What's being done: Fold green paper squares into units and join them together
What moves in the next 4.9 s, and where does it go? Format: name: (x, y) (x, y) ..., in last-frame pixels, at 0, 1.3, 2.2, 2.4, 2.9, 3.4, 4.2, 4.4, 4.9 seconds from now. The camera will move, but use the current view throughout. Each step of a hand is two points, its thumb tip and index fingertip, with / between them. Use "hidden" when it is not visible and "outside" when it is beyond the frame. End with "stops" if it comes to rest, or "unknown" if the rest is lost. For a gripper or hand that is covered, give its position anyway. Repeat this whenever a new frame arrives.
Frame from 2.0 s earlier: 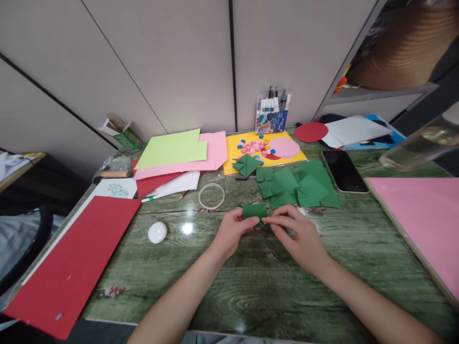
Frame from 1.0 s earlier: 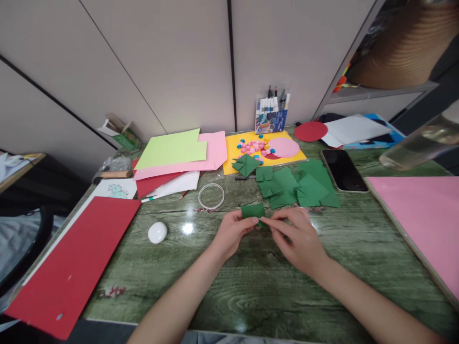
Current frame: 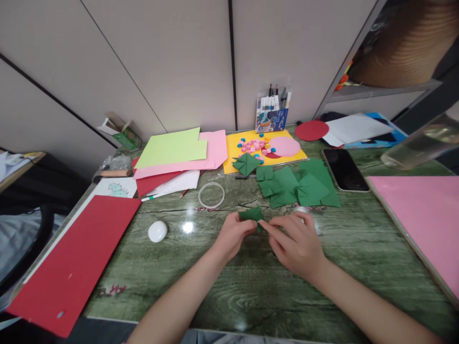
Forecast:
folded green paper unit: (252, 216) (253, 218) (253, 216) (253, 216) (256, 216) (261, 216) (260, 214) stops
left hand: (261, 224)/(260, 222) (263, 223)/(260, 223) (263, 221)/(260, 226) (261, 219)/(259, 223) (267, 225)/(262, 220) (270, 231)/(268, 220) (265, 228)/(264, 217) stops
right hand: (272, 232)/(262, 225) (265, 223)/(268, 229) (267, 222)/(268, 231) (270, 219)/(270, 231) (267, 223)/(273, 231) (267, 223)/(276, 230) (268, 221)/(275, 230) (266, 223)/(273, 230) (266, 223)/(271, 229)

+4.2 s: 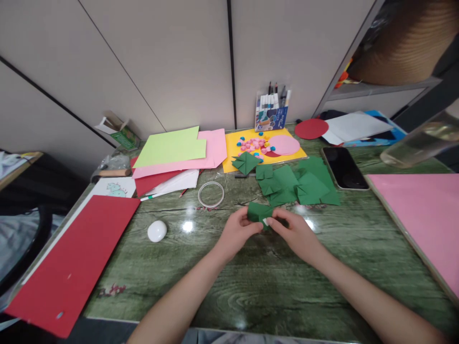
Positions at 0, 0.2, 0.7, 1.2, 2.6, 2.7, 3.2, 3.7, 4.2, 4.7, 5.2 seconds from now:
right hand: (267, 220)/(275, 229) (266, 222)/(272, 228) (266, 222)/(271, 228) (268, 221)/(271, 227) (268, 223)/(267, 222) stops

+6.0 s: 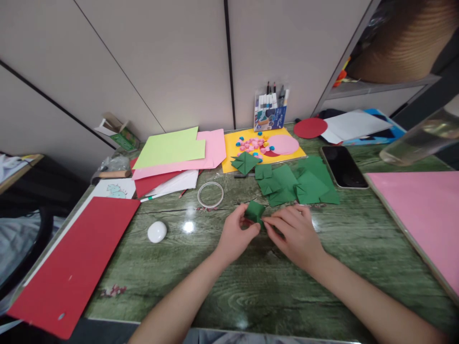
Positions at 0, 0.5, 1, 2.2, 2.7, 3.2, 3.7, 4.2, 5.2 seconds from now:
folded green paper unit: (254, 212) (256, 212) (240, 201) (251, 206) (253, 207) (250, 206) (255, 210) (253, 206) (251, 206)
folded green paper unit: hidden hidden hidden (279, 194) (279, 202) (274, 199) (273, 198) (270, 203) (270, 207)
small white tape backing: hidden (270, 213) (328, 170) (331, 187) stops
left hand: (260, 226)/(257, 218) (260, 224)/(256, 217) (246, 208)/(244, 205) (258, 214)/(256, 204) (259, 216)/(258, 206) (259, 215)/(255, 206) (262, 221)/(247, 203) (260, 217)/(245, 200) (260, 216)/(247, 201)
right hand: (268, 224)/(264, 222) (274, 213)/(274, 215) (333, 179)/(326, 172) (293, 199)/(289, 193) (290, 201)/(284, 199) (280, 207)/(279, 198) (283, 201)/(278, 193) (278, 208)/(273, 199) (272, 217)/(269, 208)

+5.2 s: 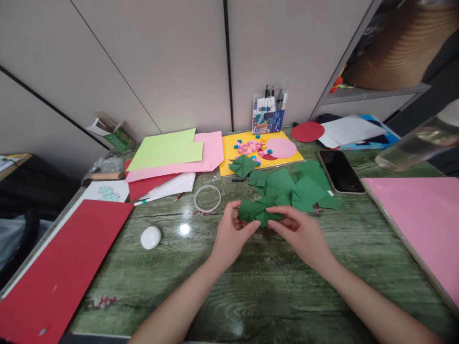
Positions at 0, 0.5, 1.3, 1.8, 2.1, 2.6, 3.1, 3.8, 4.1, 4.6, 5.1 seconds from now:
folded green paper unit: (268, 212) (269, 212) (268, 216) (268, 216) (267, 216) (266, 217) (265, 220) (266, 222) (266, 224) (266, 226) (267, 228)
left hand: (258, 222)/(245, 206) (259, 220)/(249, 211) (255, 217)/(254, 219) (256, 218)/(257, 222) (253, 216)/(258, 219) (253, 216)/(256, 220) (254, 217)/(257, 222) (255, 218)/(257, 224) (256, 219)/(258, 224) stops

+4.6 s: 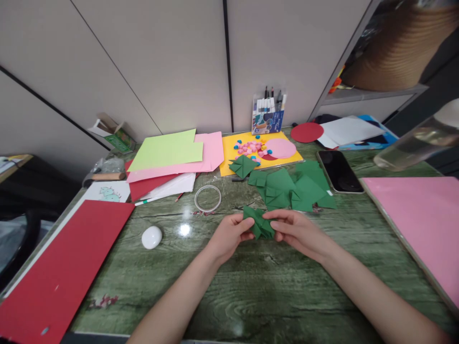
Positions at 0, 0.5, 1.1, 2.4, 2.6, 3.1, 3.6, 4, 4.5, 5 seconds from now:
left hand: (257, 219)/(259, 226) (258, 221)/(260, 226) (258, 223)/(259, 229) (256, 219)/(259, 224) (255, 220)/(260, 221) (253, 218)/(258, 220) (251, 216)/(255, 217) (249, 215)/(253, 217) (255, 219)/(255, 219) (255, 219)/(255, 220)
right hand: (270, 225)/(262, 218) (271, 226)/(264, 219) (272, 228)/(264, 221) (269, 223)/(268, 220) (271, 222)/(264, 218) (269, 227)/(264, 215) (272, 220)/(273, 218) stops

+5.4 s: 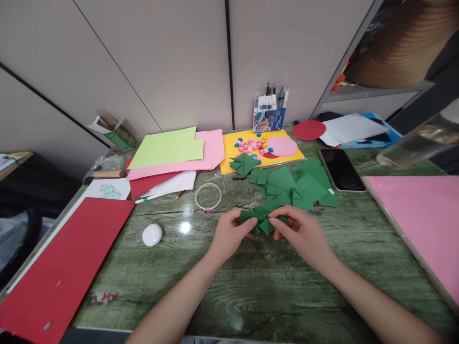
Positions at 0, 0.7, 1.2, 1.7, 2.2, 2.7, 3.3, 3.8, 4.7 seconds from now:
folded green paper unit: (267, 216) (267, 218) (268, 218) (269, 218) (268, 218) (266, 216) (271, 221) (274, 222) (268, 215)
right hand: (271, 219)/(270, 220) (269, 219)/(269, 221) (272, 221)/(272, 221) (274, 224)/(273, 223) (274, 227)/(270, 226) (267, 228)/(266, 224) (266, 229)/(270, 219) (267, 227)/(267, 217) (271, 219)/(267, 217)

